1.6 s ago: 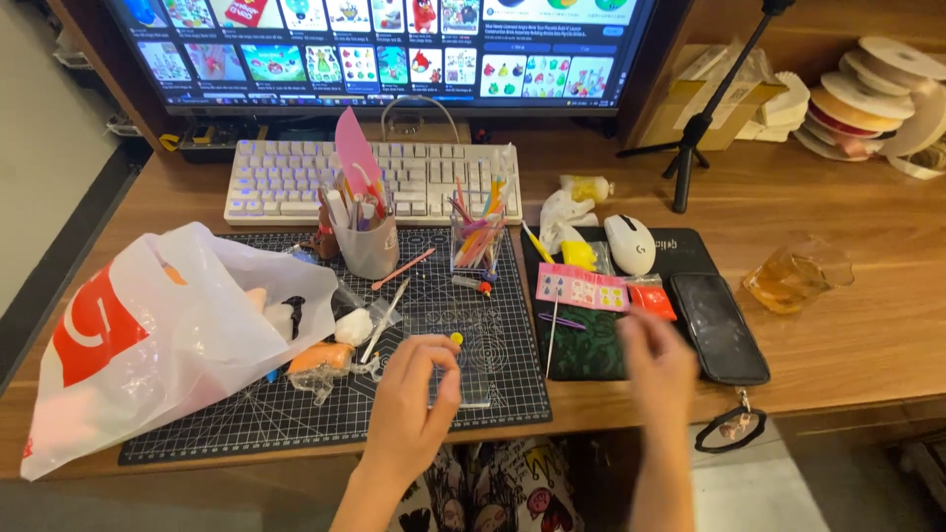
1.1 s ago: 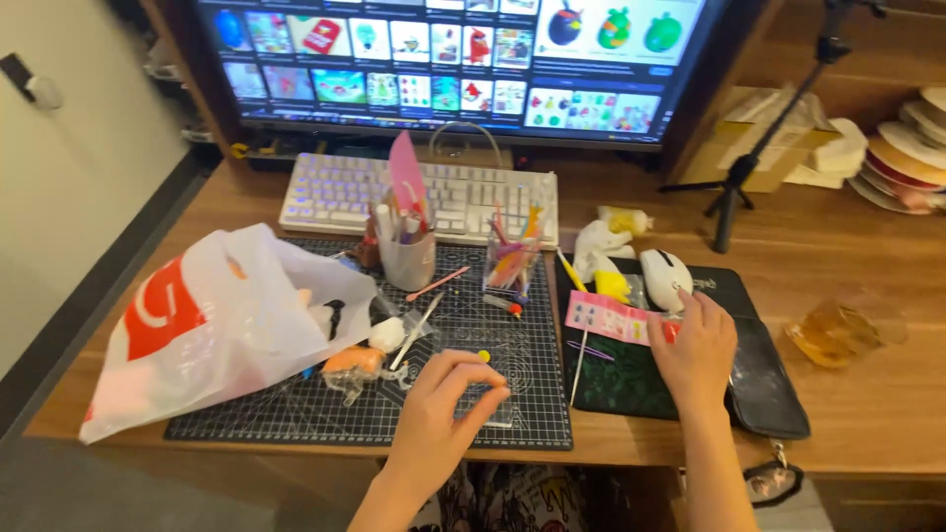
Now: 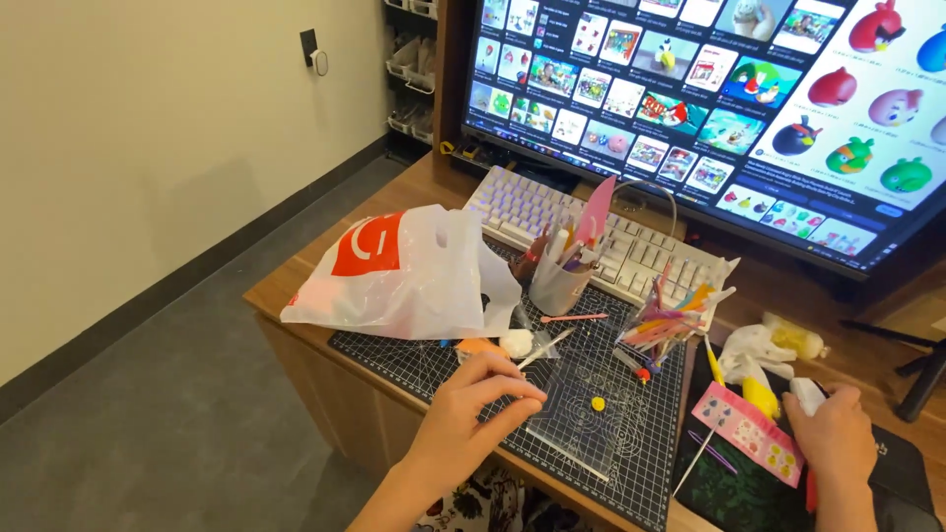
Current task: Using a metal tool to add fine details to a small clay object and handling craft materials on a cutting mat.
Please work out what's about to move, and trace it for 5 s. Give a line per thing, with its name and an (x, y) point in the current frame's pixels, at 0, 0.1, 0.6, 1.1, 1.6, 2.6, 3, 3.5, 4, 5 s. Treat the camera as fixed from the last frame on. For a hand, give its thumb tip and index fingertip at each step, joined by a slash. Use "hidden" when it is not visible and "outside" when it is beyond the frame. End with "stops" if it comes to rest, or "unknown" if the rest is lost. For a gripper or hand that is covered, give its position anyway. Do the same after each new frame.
left hand: (534, 401)/(546, 397) (532, 405)/(541, 404) (532, 392)/(527, 402) (582, 402)/(590, 401) (604, 394)/(608, 408) (573, 369)/(582, 379) (557, 368)/(569, 382) (545, 364)/(538, 393) (517, 353)/(518, 367) (503, 350)/(507, 359)
right hand: (788, 397)/(832, 395) (792, 396)/(831, 391) (798, 404)/(842, 382) (803, 399)/(842, 383) (804, 401)/(840, 386) (804, 403)/(850, 386) (806, 402)/(850, 392) (812, 409)/(851, 390) (813, 411)/(837, 403) (815, 413)/(857, 395)

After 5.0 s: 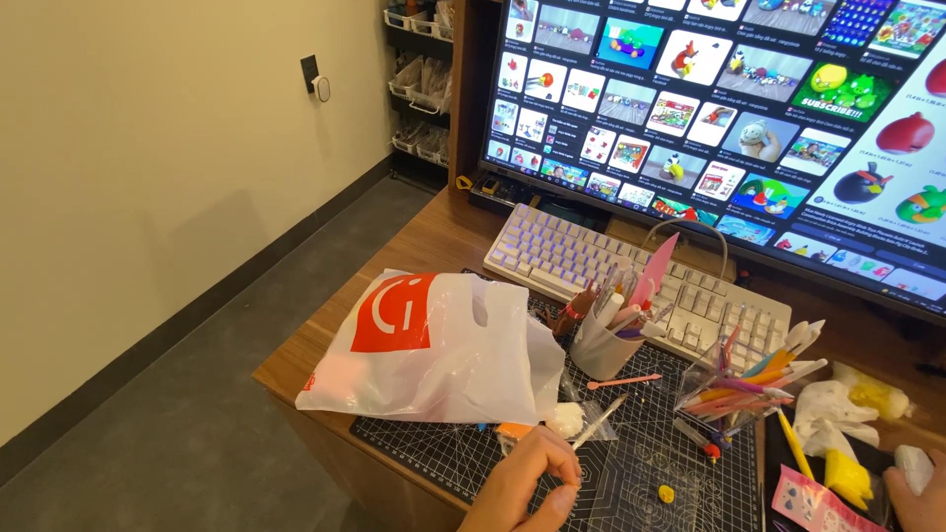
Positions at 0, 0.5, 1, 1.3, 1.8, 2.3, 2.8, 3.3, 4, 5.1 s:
orange clay in plastic wrap: (513, 433) (513, 433) (513, 433) (513, 433) (513, 433) (513, 433) (513, 433) (524, 429) (509, 438) outside
left hand: (571, 474)/(574, 482) (579, 480)/(580, 483) (600, 482)/(601, 516) (624, 519)/(631, 516) outside outside outside (525, 482)/(533, 423) (509, 467)/(511, 429) outside

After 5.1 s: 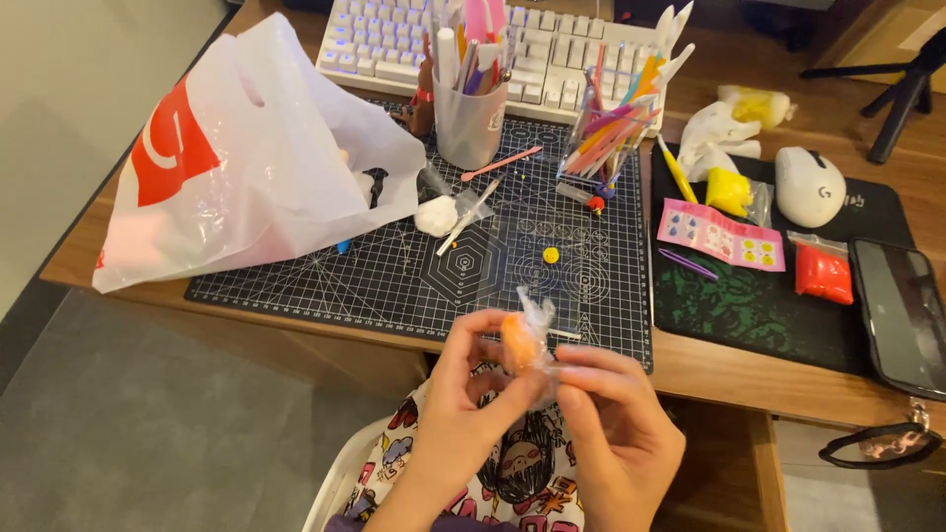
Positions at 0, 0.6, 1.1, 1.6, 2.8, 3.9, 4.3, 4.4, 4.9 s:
orange clay in plastic wrap: (520, 341) (494, 376) (501, 376) (483, 383) (426, 362) (435, 305) (381, 302) (346, 301) (365, 257)
left hand: (541, 371)/(519, 325) (479, 354)/(515, 373) (489, 375)/(509, 382) (477, 400)/(488, 367) (428, 369)/(457, 353) (477, 305)/(444, 307) (404, 275)/(400, 267) (360, 276)/(351, 251) (405, 267)/(380, 242)
right hand: (566, 381)/(559, 375) (577, 398)/(569, 393) (523, 395)/(517, 387) (497, 400)/(501, 388) (435, 382)/(433, 377) (502, 299)/(494, 301) (418, 301)/(413, 305) (415, 293)/(411, 289) (440, 221)/(455, 194)

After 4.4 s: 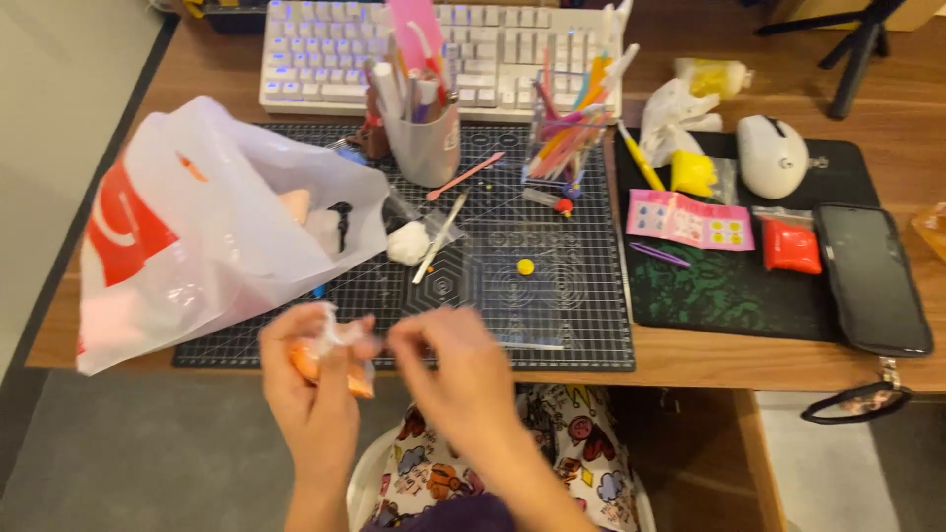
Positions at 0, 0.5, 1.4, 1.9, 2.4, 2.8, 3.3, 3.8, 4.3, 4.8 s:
orange clay in plastic wrap: (328, 365) (346, 307) hidden hidden (344, 307) stops
black clay in zip bag: (399, 208) (399, 208) (373, 223) (375, 207) (431, 264) (400, 346) (366, 437) (331, 407) (338, 403) (369, 405)
left hand: (339, 335)/(326, 313) (384, 310)/(355, 285) (359, 282)/(343, 222) (395, 247)/(349, 199) (439, 290)/(412, 223) (419, 379)/(399, 314) (423, 445)/(389, 400) (385, 416)/(353, 373) (390, 415)/(363, 367) (419, 417)/(394, 368)
right hand: (396, 339)/(393, 333) (413, 248)/(424, 218) (401, 224)/(419, 219) (378, 197)/(408, 197) (486, 272)/(459, 259) (438, 364)/(423, 340) (447, 323)/(450, 316) (437, 271)/(450, 271) (458, 236)/(468, 244) (491, 168)/(493, 169)

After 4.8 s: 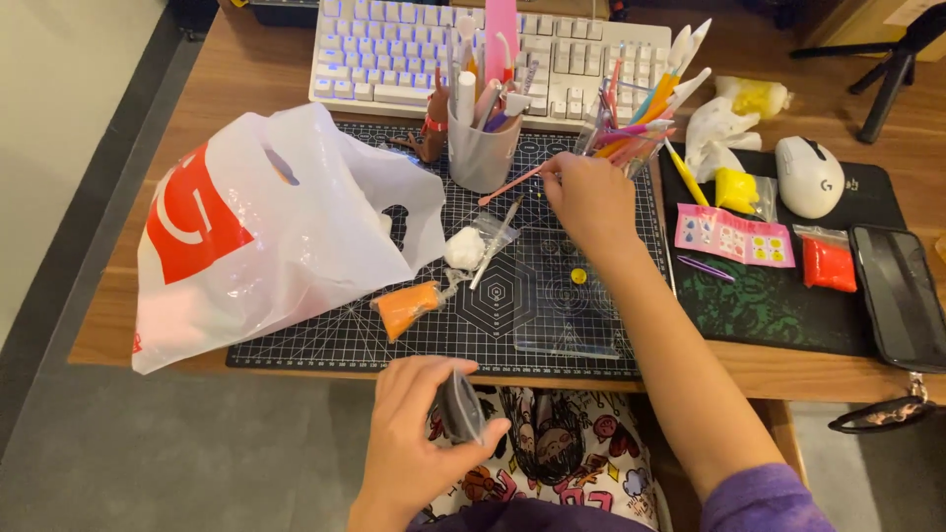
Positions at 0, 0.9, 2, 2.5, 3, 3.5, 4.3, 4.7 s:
black clay in zip bag: (460, 408) (586, 372) (604, 378) (598, 378) (591, 362) (584, 364) (529, 393) (489, 402)
left hand: (505, 421)/(477, 372) (594, 387)/(602, 332) (625, 407)/(624, 328) (619, 408)/(614, 328) (615, 386)/(600, 321) (593, 361)/(591, 360) (542, 409)/(548, 404) (503, 410)/(497, 393)
right hand: (550, 173)/(549, 174) (622, 372)/(607, 361) (655, 366)/(636, 367) (650, 359)/(638, 371) (658, 357)/(658, 380) (626, 308)/(622, 312) (539, 335)/(534, 335) (514, 333)/(514, 332)

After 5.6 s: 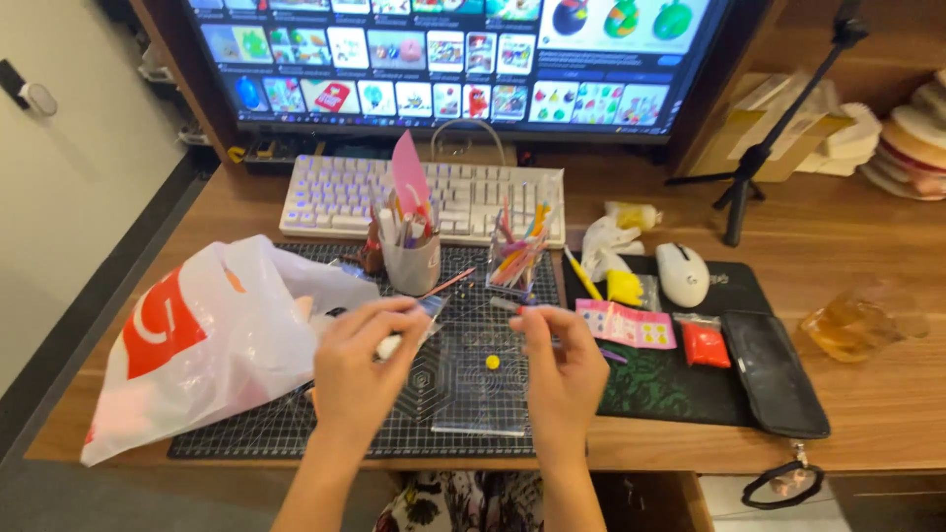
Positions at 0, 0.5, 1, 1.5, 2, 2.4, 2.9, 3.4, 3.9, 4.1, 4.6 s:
black clay in zip bag: (414, 313) (378, 307) (385, 312) (392, 318) stops
tiny piece of black clay: hidden hidden hidden hidden (514, 303) (520, 266) (503, 285) (511, 286) (507, 285) (510, 290) (510, 296)
left hand: (429, 325)/(425, 324) (409, 318)/(409, 312) (492, 325)/(496, 301) (532, 289)/(545, 278) (506, 302)/(513, 303) (517, 268)/(518, 266) (485, 277)/(487, 284) (496, 286)/(498, 289) (495, 293)/(495, 296) (498, 292)/(498, 294) (504, 294)/(503, 303)
right hand: (531, 316)/(520, 319) (574, 348)/(563, 370) (553, 329)/(533, 350) (540, 281)/(530, 279) (523, 300)/(509, 297) (541, 270)/(521, 269) (536, 283)/(522, 282) (541, 282)/(524, 281) (536, 286)/(520, 286) (533, 290)/(520, 291) (529, 297)/(514, 297)

